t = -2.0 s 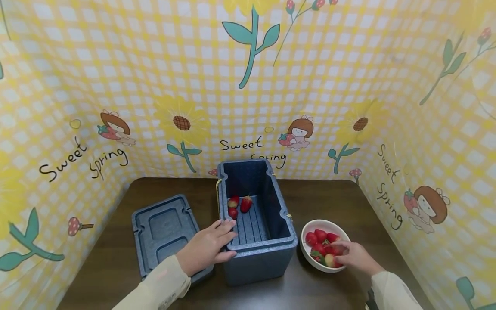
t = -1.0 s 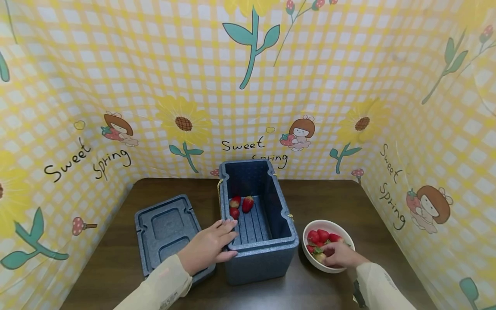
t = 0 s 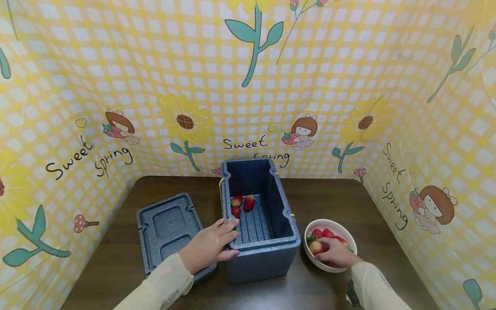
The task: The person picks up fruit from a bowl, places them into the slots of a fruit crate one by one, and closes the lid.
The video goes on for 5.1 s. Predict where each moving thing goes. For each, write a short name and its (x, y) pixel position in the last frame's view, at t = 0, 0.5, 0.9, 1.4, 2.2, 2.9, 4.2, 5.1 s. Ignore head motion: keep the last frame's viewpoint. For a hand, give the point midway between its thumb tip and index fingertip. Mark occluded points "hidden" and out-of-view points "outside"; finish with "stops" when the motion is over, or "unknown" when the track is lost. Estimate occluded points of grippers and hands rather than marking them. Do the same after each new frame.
strawberry with pale yellow top: (316, 247) (316, 244) (315, 233) (309, 215) (297, 199) (292, 182) (272, 162) (255, 158)
right hand: (305, 250) (306, 246) (303, 235) (296, 217) (287, 201) (281, 185) (264, 165) (249, 160)

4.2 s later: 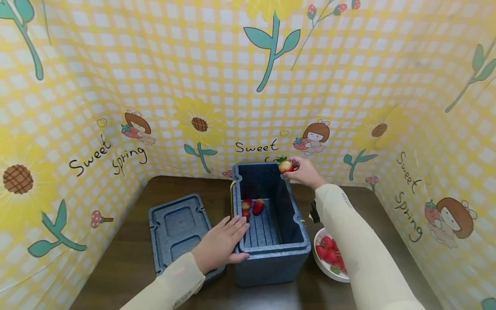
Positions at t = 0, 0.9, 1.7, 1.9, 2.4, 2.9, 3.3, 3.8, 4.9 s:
strawberry with pale yellow top: (286, 166) (270, 161) (260, 166) (259, 170) (260, 178) (262, 177) (272, 224) stops
right hand: (276, 169) (261, 164) (251, 168) (251, 173) (253, 179) (254, 180) (253, 166) (285, 176) (319, 252)

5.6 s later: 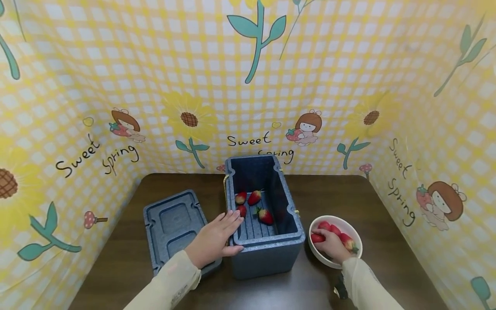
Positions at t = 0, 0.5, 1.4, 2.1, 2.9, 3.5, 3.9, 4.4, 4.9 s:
red strawberry: (318, 238) (322, 234) (306, 182) (283, 166) (267, 153) (250, 158) (246, 169) (246, 178) (252, 210)
right hand: (304, 237) (307, 232) (295, 179) (275, 164) (259, 155) (245, 158) (240, 170) (240, 178) (242, 184)

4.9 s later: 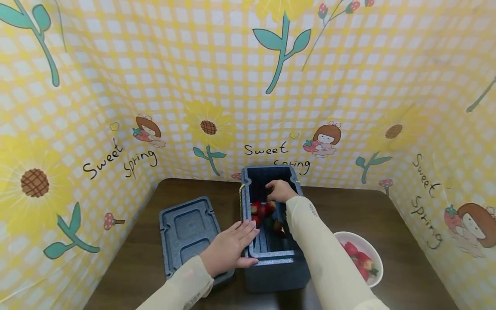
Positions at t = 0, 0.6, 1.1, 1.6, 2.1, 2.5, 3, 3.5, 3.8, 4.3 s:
red strawberry with green leaves: (356, 268) (356, 268) (356, 268) (356, 268) (356, 268) (357, 269) (354, 271) (347, 269) (345, 265) (350, 246)
right hand: (258, 193) (304, 186) (330, 218) (321, 234) (341, 264) (346, 268) (338, 272) (333, 272) (331, 265) (333, 245)

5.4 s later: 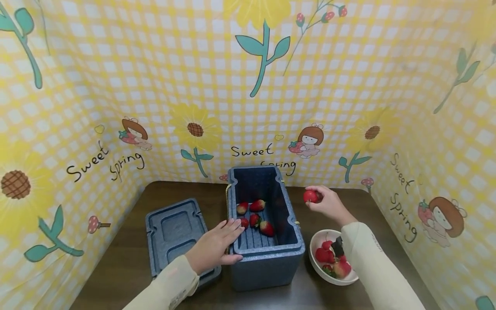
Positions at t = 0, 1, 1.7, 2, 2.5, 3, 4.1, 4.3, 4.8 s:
red strawberry with green leaves: (312, 196) (291, 178) (270, 167) (263, 168) (258, 172) (250, 177) (254, 212) stops
right hand: (297, 196) (277, 178) (257, 168) (251, 169) (246, 172) (240, 176) (246, 185) (257, 173) (312, 185)

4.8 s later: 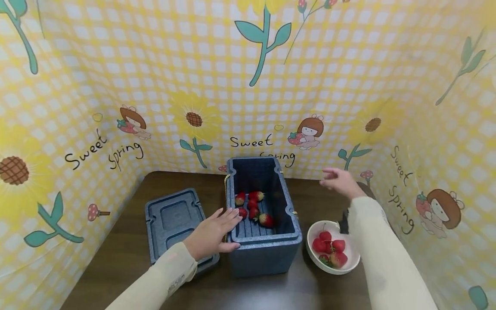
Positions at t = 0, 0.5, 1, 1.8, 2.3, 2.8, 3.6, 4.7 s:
red strawberry: (319, 245) (319, 245) (319, 245) (315, 238) (317, 204) (313, 190) (292, 168) (258, 164)
right hand: (310, 177) (323, 224) (308, 240) (304, 243) (305, 206) (301, 190) (281, 168) (248, 166)

